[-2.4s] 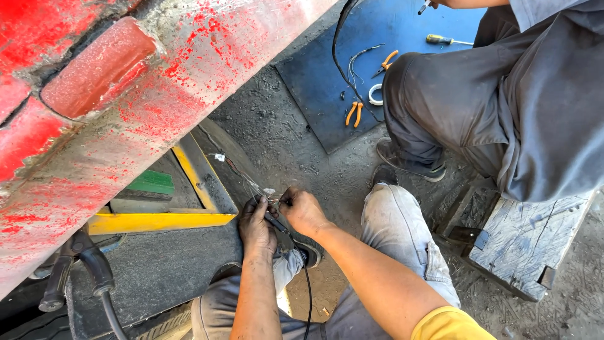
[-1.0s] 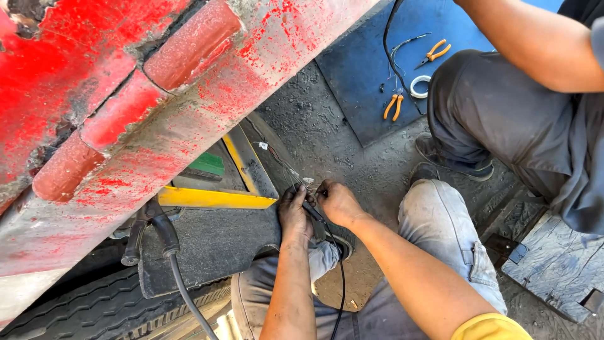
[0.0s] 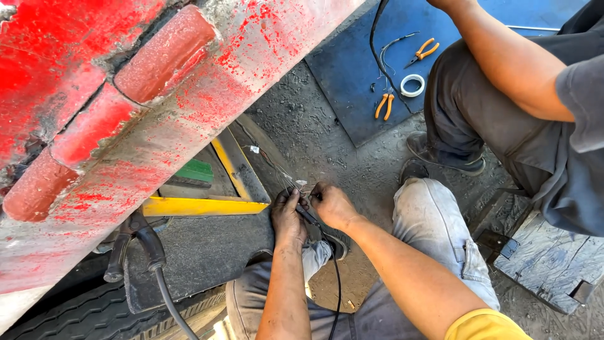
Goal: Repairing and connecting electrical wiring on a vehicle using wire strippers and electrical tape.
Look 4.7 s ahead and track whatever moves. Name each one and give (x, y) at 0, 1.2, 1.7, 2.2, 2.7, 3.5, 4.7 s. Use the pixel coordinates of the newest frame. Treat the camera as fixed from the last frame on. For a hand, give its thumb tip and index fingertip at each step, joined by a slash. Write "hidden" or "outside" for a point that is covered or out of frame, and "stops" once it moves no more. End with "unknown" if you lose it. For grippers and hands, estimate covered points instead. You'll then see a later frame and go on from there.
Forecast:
right hand: (312, 199)/(313, 198) (322, 186)/(320, 185) (321, 187)/(320, 191) (320, 185)/(319, 185) (314, 186)/(313, 186) (314, 194)/(309, 193) (313, 187)/(310, 186)

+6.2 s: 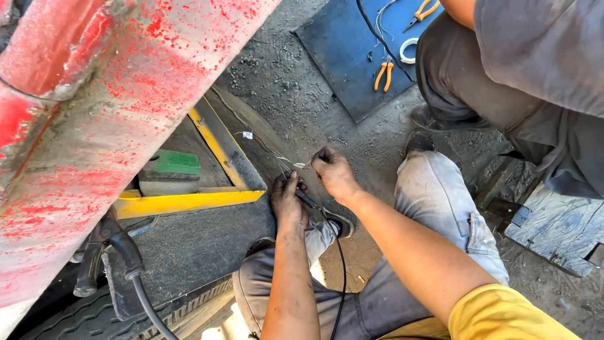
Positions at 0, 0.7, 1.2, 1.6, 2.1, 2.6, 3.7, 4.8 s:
right hand: (314, 163)/(313, 164) (314, 165)/(312, 166) (313, 166)/(311, 166) (312, 167)/(310, 168) (313, 166)/(310, 167) (312, 166)/(310, 166) (311, 164)/(309, 166) (337, 151)/(337, 148)

